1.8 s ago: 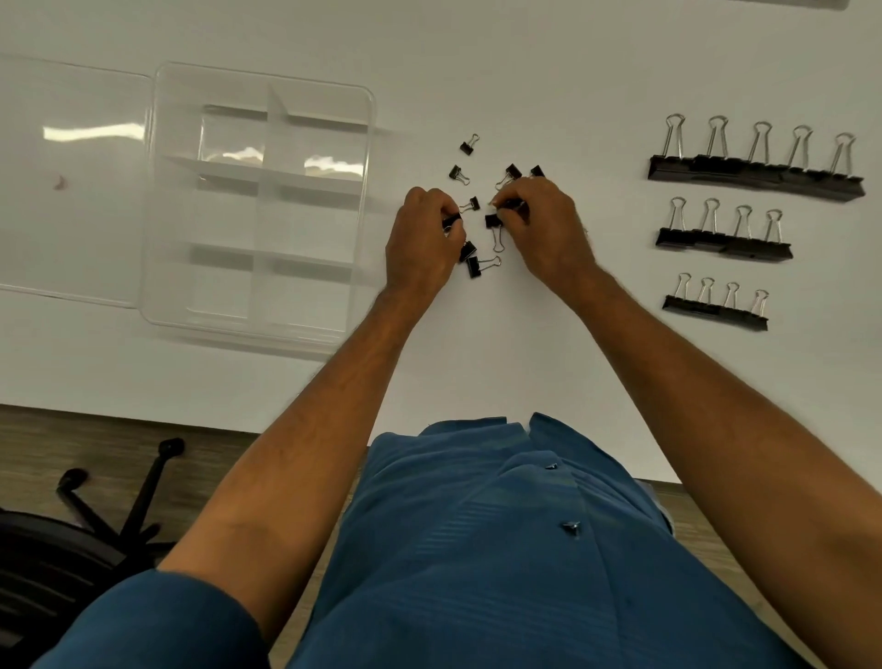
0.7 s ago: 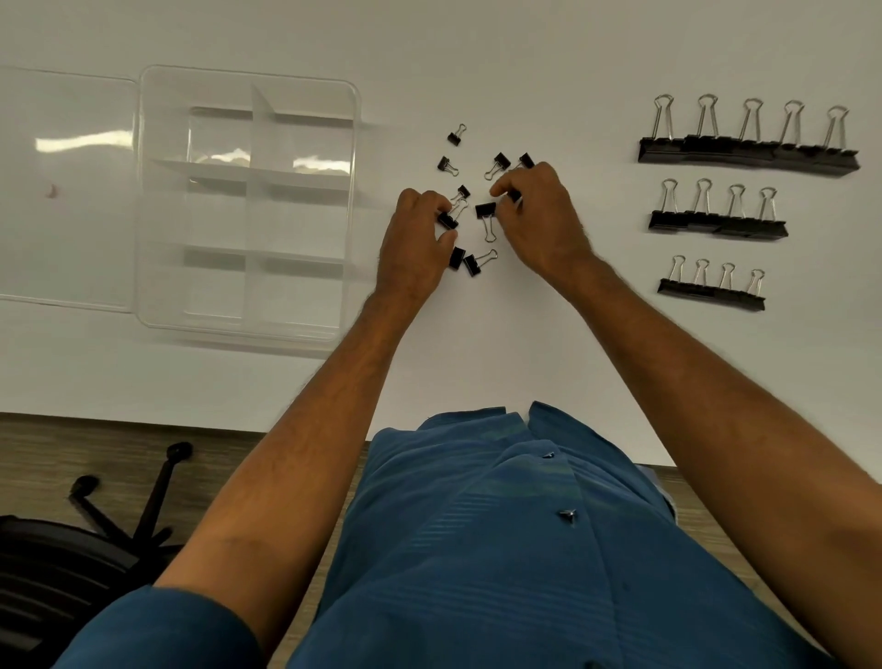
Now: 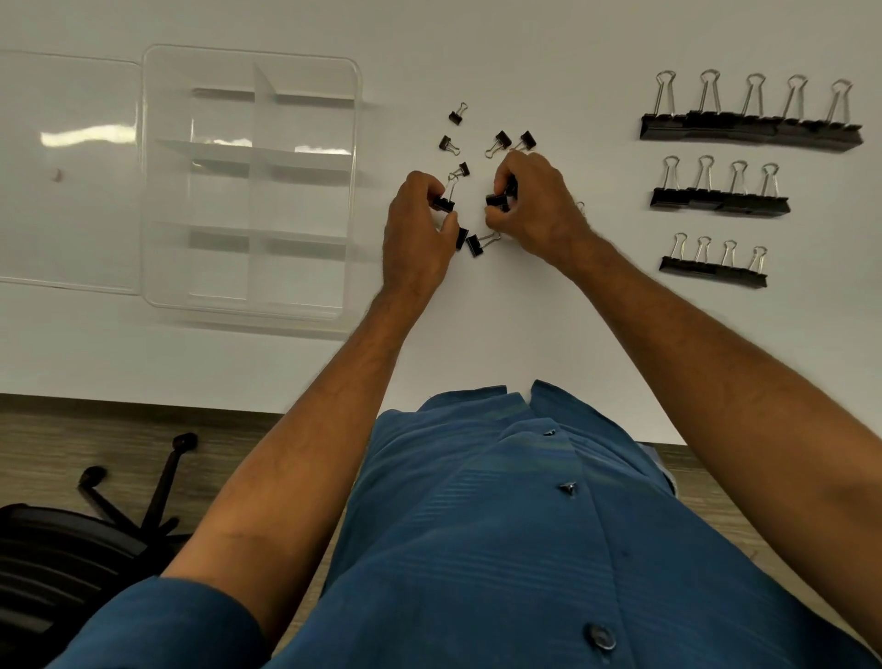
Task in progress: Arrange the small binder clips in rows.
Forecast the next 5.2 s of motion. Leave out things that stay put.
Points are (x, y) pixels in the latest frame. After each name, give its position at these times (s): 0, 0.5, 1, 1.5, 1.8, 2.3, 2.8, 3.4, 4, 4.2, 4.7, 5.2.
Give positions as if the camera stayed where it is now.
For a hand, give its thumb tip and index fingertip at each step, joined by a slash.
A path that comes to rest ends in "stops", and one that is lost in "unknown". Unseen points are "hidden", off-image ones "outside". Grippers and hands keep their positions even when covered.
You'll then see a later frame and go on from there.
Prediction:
black binder clip: (460, 239) (460, 239) (460, 239) (460, 239) (460, 239) (460, 239) (460, 239) (460, 239) (460, 239) (460, 239) (460, 239) (463, 261)
black binder clip: (475, 246) (475, 246) (475, 246) (475, 246) (475, 246) (475, 246) (475, 246) (475, 246) (475, 246) (475, 246) (475, 246) (494, 268)
black binder clip: (444, 204) (543, 282) (648, 312) (659, 312) (658, 311) (662, 316) (670, 319) stops
black binder clip: (496, 201) (604, 276) (682, 316) (691, 319) stops
black binder clip: (511, 186) (635, 285) (719, 326) (744, 322) (745, 325) (746, 329) (730, 329) (719, 324) stops
left hand: (453, 217)/(440, 197) (552, 296)/(541, 279) (656, 325)/(647, 307) (665, 323)/(656, 310) (656, 318)/(654, 311) (662, 325)/(661, 315) (679, 332)/(674, 316) (688, 328)/(680, 316) (680, 339)/(677, 318) (621, 331)/(618, 315) (457, 259)/(448, 233) (470, 268)/(468, 254)
right hand: (495, 213)/(504, 195) (608, 291)/(613, 284) (694, 326)/(699, 320) (742, 334)/(737, 318) (716, 329)/(699, 307) (700, 332)/(732, 319) (728, 341)/(736, 322) (710, 335)/(714, 313) (709, 336)/(730, 307) (684, 317)/(695, 299) (481, 272)/(488, 234) (505, 279)/(493, 267)

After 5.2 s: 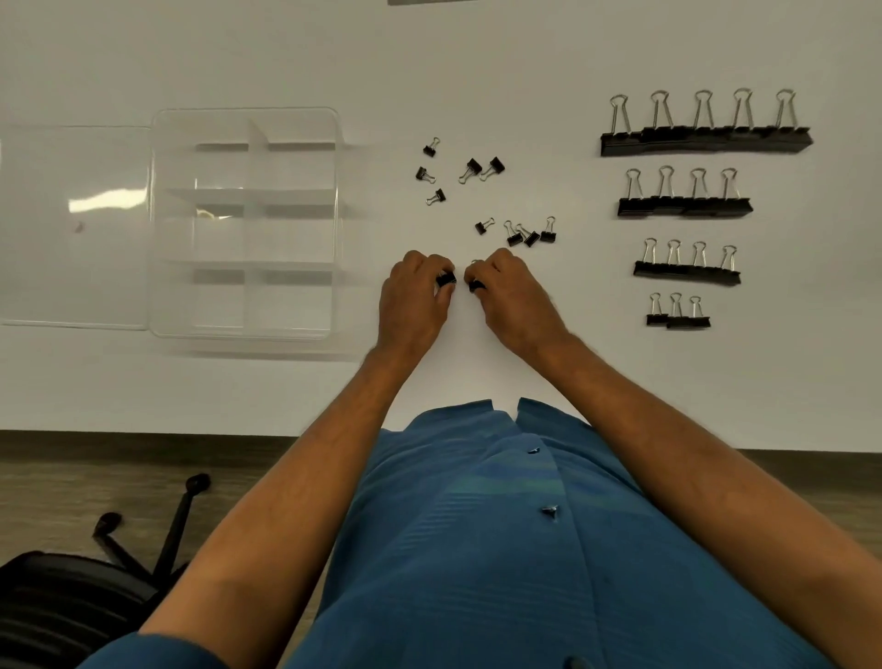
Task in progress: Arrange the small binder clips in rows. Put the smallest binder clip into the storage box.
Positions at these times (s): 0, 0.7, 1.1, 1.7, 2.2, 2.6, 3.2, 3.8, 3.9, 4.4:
black binder clip: (445, 279) (623, 327) (638, 318) (643, 318) (644, 318) (644, 316) (645, 316) hidden hidden hidden
black binder clip: (475, 284) (706, 337) (730, 325) (726, 323) (719, 324) hidden hidden hidden hidden (725, 319)
left hand: (451, 284)/(449, 271) (624, 334)/(628, 320) (638, 326)/(640, 310) (656, 331)/(649, 309) (655, 327)/(649, 310) (655, 327)/(649, 309) (657, 326)/(650, 307) (656, 313)/(649, 299) (645, 308)/(641, 295) (526, 277)/(525, 265)
right hand: (486, 293)/(474, 282) (715, 345)/(706, 326) (740, 335)/(730, 319) (704, 340)/(713, 306) (693, 336)/(699, 308) (691, 330)/(694, 309) (691, 330)/(695, 306) (693, 304)/(695, 284) (682, 299)/(683, 278) (583, 275)/(581, 251)

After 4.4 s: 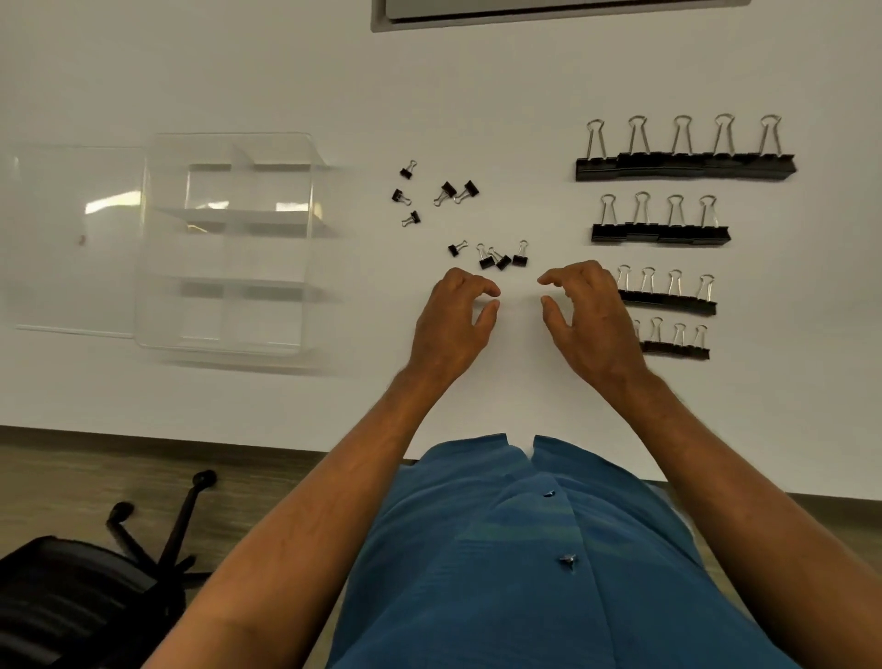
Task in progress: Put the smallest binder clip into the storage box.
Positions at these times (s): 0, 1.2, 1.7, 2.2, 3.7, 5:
tiny black binder clip: (398, 196) (398, 196) (398, 196) (398, 196) (417, 205) (422, 253)
tiny black binder clip: (413, 218) (413, 218) (413, 218) (413, 218) (453, 225) hidden
tiny black binder clip: (455, 250) (455, 250) (455, 250) (455, 250) (467, 237) hidden
small black binder clip: (470, 190) (470, 190) (476, 191) hidden (462, 308) (462, 308)
small black binder clip: (487, 261) (487, 269) (481, 262) (473, 310) stops
small black binder clip: (503, 261) (500, 261) (496, 253) (501, 262) (478, 304) (478, 304)
small black binder clip: (520, 258) (509, 259) (507, 253) (513, 267) (491, 304) (491, 304)
left hand: (491, 302)/(492, 290) (445, 262)/(446, 242) (459, 205)/(464, 172) (466, 276)/(481, 263) (418, 211)/(413, 207) (413, 262)/(421, 255)
right hand: (548, 302)/(547, 277) (485, 279)/(496, 245) (483, 273)/(495, 235) (497, 290)/(501, 253) (449, 241)/(456, 229) (479, 250)/(471, 245)

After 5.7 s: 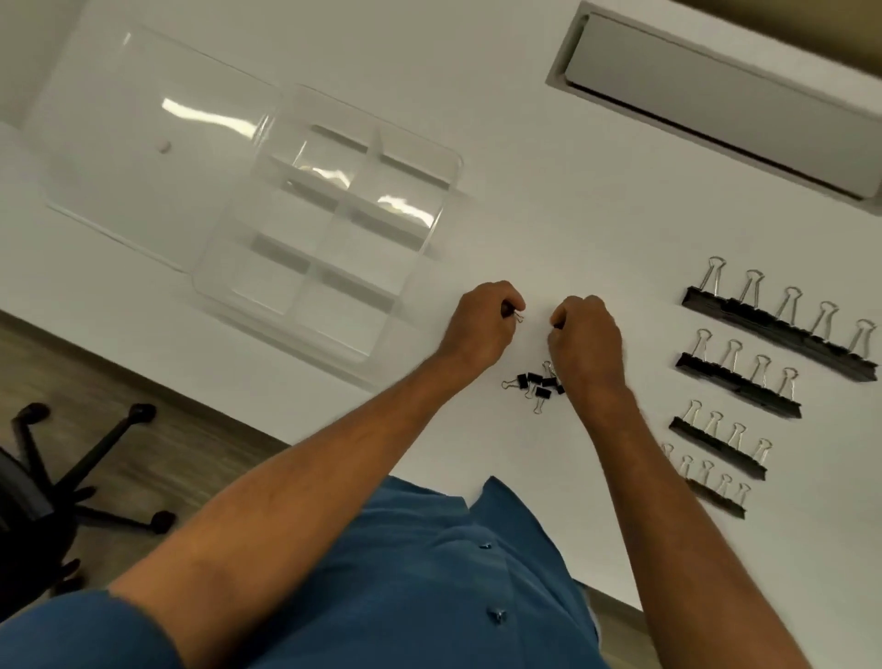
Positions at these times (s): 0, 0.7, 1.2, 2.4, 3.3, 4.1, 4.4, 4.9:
tiny black binder clip: (509, 310) (441, 249) (391, 203) stops
tiny black binder clip: (531, 286) (461, 201) (406, 192) (403, 201) stops
small black binder clip: (542, 395) (542, 395) (542, 395) (542, 395) (542, 395) (542, 395) (539, 408) (548, 412)
small black binder clip: (549, 381) (549, 381) hidden (550, 379) hidden (599, 418) hidden hidden
small black binder clip: (560, 388) hidden hidden (558, 386) hidden (606, 413) hidden hidden
left hand: (504, 316)/(518, 308) (395, 182)/(411, 169) (390, 228)/(366, 183) (521, 404)/(546, 365) (519, 380)/(525, 378) (538, 385)/(537, 382) (524, 388)/(536, 374) (536, 385)/(533, 377)
right hand: (570, 332)/(561, 324) (441, 199)/(433, 193) (396, 197)/(392, 184) (531, 410)/(561, 362) (564, 392)/(569, 383) (609, 410)/(598, 413) (535, 417)/(558, 405) (543, 403)/(559, 404)

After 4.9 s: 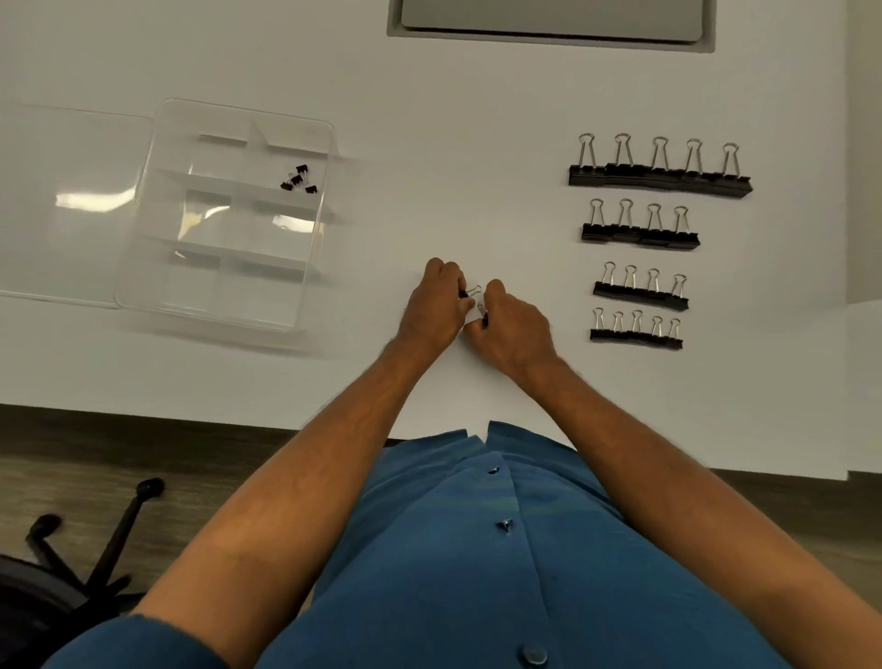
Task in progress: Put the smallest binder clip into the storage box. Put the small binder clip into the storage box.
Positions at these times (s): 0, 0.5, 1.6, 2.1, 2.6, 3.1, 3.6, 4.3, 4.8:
small black binder clip: (464, 294) hidden hidden (237, 153) stops
small black binder clip: (484, 319) hidden (271, 166) (264, 154) (226, 178) (250, 166) stops
black binder clip: hidden hidden hidden hidden hidden hidden (633, 327) (700, 345) (704, 360)
left hand: (465, 298)/(459, 292) (455, 311)/(461, 311) (188, 152)/(201, 140) (207, 168)/(191, 147) (221, 192)/(188, 164) (218, 193)/(188, 161) (382, 247)/(380, 211) (613, 352)/(621, 325) (597, 348)/(614, 331)
right hand: (475, 311)/(491, 308) (492, 305)/(483, 303) (235, 165)/(221, 167) (231, 136)/(223, 145) (208, 164)/(189, 145) (265, 157)/(248, 151) (462, 271)/(448, 258) (684, 360)/(682, 336) (683, 373)/(684, 346)

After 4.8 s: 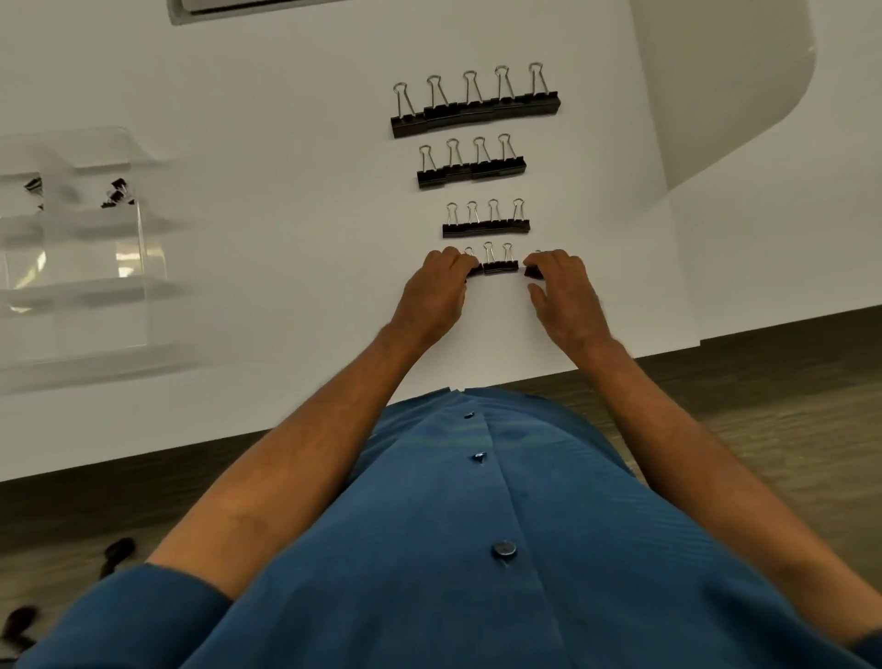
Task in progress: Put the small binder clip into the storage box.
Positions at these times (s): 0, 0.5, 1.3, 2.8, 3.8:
black binder clip: (533, 270) (520, 261) (496, 263) (417, 269) (163, 223)
black binder clip: (473, 269) (478, 267) hidden (363, 283) (87, 241)
left hand: (456, 287)/(468, 266) (467, 272)/(476, 246) (466, 277)/(469, 273) (361, 291)/(359, 281) (79, 252)/(81, 241)
right hand: (537, 288)/(531, 264) (521, 272)/(507, 250) (491, 272)/(490, 259) (411, 286)/(408, 277) (162, 239)/(154, 235)

